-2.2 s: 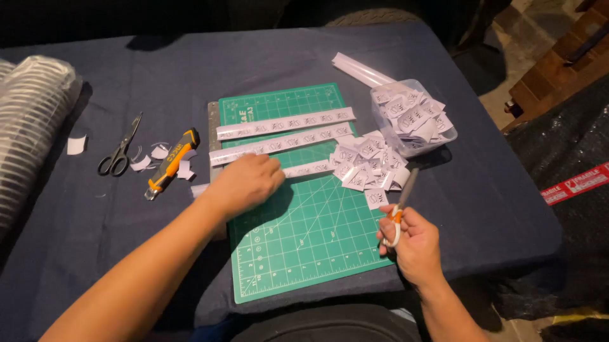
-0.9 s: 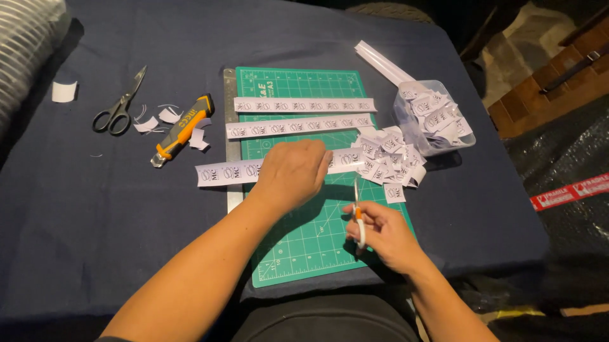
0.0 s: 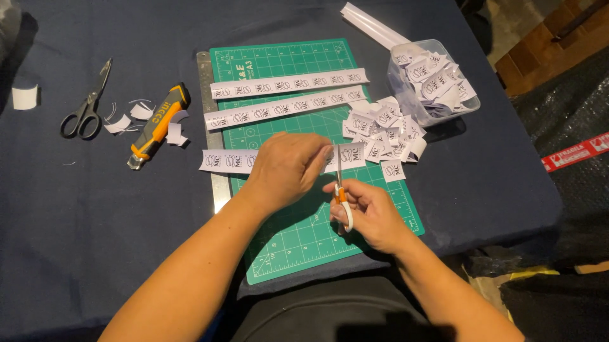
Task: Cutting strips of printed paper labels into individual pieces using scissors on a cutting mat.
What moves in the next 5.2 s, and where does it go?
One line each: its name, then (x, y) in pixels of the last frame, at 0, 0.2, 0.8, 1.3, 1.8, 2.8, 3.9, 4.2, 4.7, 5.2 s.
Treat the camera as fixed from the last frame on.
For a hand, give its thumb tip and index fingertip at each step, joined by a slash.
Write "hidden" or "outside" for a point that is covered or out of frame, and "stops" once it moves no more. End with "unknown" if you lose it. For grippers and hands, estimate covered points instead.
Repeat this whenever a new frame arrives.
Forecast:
orange and white scissors: (341, 193) (343, 193) (340, 193) (340, 194) (339, 195) (382, 159) (342, 199) (342, 199) (340, 199) (348, 193)
printed label strip: (284, 160) (285, 161) (285, 161) (284, 161) (284, 162) (293, 166) (293, 167) (293, 168) (292, 168) (279, 169)
left hand: (328, 147)/(327, 155) (329, 147)/(332, 155) (327, 147)/(334, 152) (327, 147)/(334, 153) (328, 146)/(334, 153) (333, 156)/(323, 165) (329, 155)/(320, 168) stops
right hand: (331, 209)/(326, 192) (331, 208)/(326, 191) (330, 210)/(326, 191) (329, 211)/(326, 195) (328, 211)/(326, 196) (358, 167)/(365, 152) (328, 214)/(327, 197) (329, 214)/(328, 197) (325, 213)/(326, 201) (332, 206)/(333, 193)

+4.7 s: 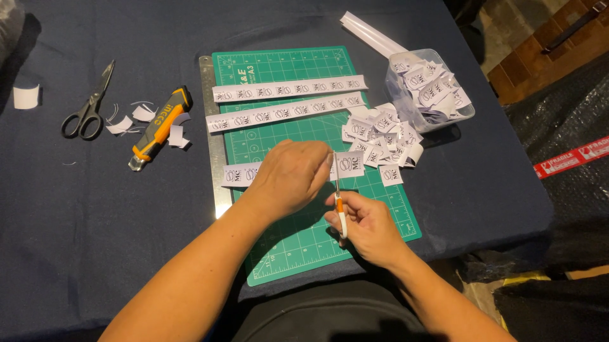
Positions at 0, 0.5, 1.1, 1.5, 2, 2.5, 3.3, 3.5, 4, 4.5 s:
orange and white scissors: (340, 202) (347, 197) (373, 174) (343, 207) (339, 206) (340, 205) (339, 205) (339, 206) (372, 171) (360, 199)
printed label strip: (293, 171) (280, 172) (301, 173) (304, 172) (303, 174) (302, 175) (302, 174) (290, 176) (303, 174) (321, 171)
left hand: (331, 159)/(319, 171) (329, 159)/(318, 170) (329, 162)/(321, 168) (323, 161)/(314, 171) (324, 164)/(318, 173) (323, 162)/(319, 174) (323, 161)/(318, 175) (321, 160)/(318, 175) (335, 171)/(327, 177) (322, 159)/(318, 172)
right hand: (325, 216)/(325, 204) (332, 209)/(332, 196) (354, 185)/(357, 173) (330, 222)/(329, 204) (328, 221)/(324, 203) (328, 219)/(324, 202) (327, 217)/(327, 205) (325, 218)/(326, 206) (346, 180)/(355, 163) (348, 213)/(341, 198)

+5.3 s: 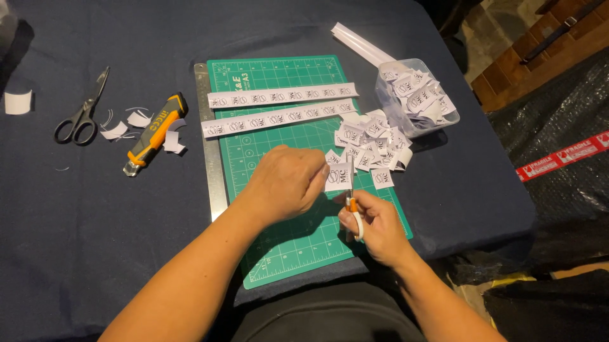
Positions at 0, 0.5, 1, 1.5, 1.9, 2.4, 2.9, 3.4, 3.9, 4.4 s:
orange and white scissors: (352, 201) (351, 201) (351, 201) (368, 186) (386, 164) (345, 209) stops
right hand: (340, 213)/(336, 205) (337, 211)/(336, 202) (337, 211)/(337, 202) (353, 194)/(350, 183) (362, 171)/(369, 157) (333, 223)/(330, 210) stops

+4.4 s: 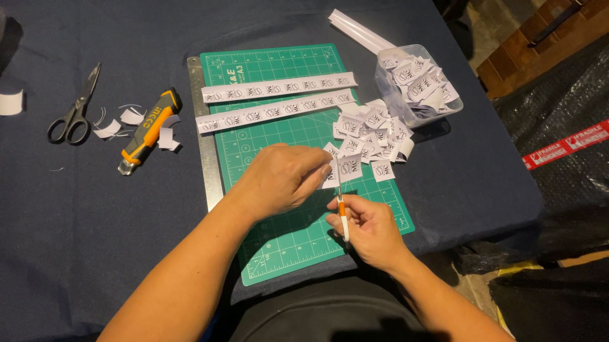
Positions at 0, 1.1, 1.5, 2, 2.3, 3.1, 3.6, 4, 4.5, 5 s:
orange and white scissors: (341, 206) (365, 188) (341, 206) (340, 208) (339, 208) (339, 208) (339, 209) (350, 197) (380, 161) (347, 201)
printed label strip: (325, 176) (325, 160) (328, 171) (329, 174) (328, 174) (327, 173) (323, 176) (320, 182) (335, 162) (334, 158)
left hand: (326, 163)/(321, 176) (319, 169)/(318, 162) (326, 175)/(330, 172) (327, 176)/(333, 175) (327, 176)/(333, 175) (328, 175)/(331, 176) (322, 163)/(320, 184) (323, 165)/(322, 184) (324, 165)/(329, 168) (321, 160)/(328, 161)
right hand: (329, 219)/(330, 208) (353, 197)/(345, 188) (329, 221)/(327, 205) (329, 222)/(324, 208) (328, 221)/(324, 207) (326, 221)/(326, 209) (327, 222)/(328, 211) (333, 210)/(333, 200) (356, 166)/(365, 151) (334, 215)/(331, 197)

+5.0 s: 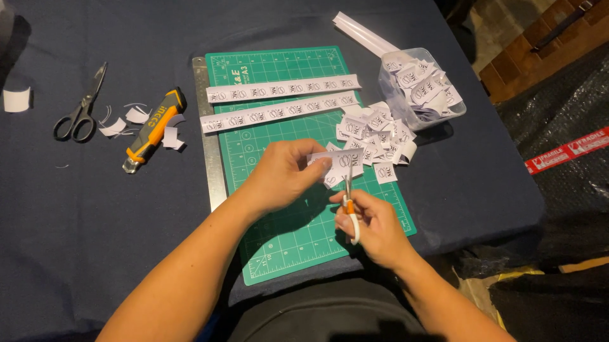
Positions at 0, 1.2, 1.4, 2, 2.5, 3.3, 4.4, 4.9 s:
orange and white scissors: (349, 203) (342, 202) (342, 202) (340, 203) (339, 203) (340, 202) (384, 192) (384, 192)
printed label strip: (337, 161) (338, 166) (337, 166) (336, 167) (334, 168) (323, 166) hidden hidden
printed label strip: (279, 111) (279, 111) (279, 111) (279, 111) (279, 111) (279, 111) (287, 114) (281, 124)
left hand: (324, 163)/(331, 163) (327, 168)/(334, 168) (326, 168)/(333, 168) (326, 168)/(333, 169) (326, 168)/(332, 172) (327, 168)/(333, 172) (279, 116)/(274, 119) (271, 119)/(272, 123)
right hand: (336, 218)/(333, 200) (328, 215)/(325, 200) (328, 216)/(325, 201) (327, 216)/(327, 202) (327, 217)/(328, 202) (327, 214)/(329, 204) (369, 200)/(365, 191) (368, 201)/(365, 191)

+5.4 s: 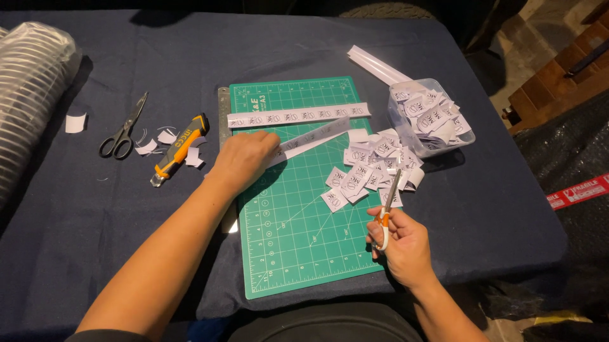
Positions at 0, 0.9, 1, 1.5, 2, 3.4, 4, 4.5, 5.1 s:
orange and white scissors: (386, 217) (389, 216) (389, 216) (389, 216) (388, 217) (375, 217) (348, 220) (345, 221) (343, 222)
printed label strip: (281, 153) (261, 185) (257, 188) (257, 184) (249, 182) (272, 176) (272, 186) (273, 189) (274, 191)
left hand: (269, 150)/(266, 151) (254, 184)/(246, 176) (251, 185)/(244, 181) (276, 183)/(273, 173) (270, 177)/(266, 171) (314, 155)/(302, 166) (323, 176)/(313, 185) (324, 184)/(324, 188) (325, 183)/(332, 184)
right hand: (370, 225)/(368, 214) (370, 224)/(370, 214) (372, 223)/(371, 213) (372, 223)/(371, 213) (370, 224)/(370, 213) (361, 228)/(361, 209) (334, 235)/(333, 216) (332, 234)/(330, 218) (331, 236)/(329, 225)

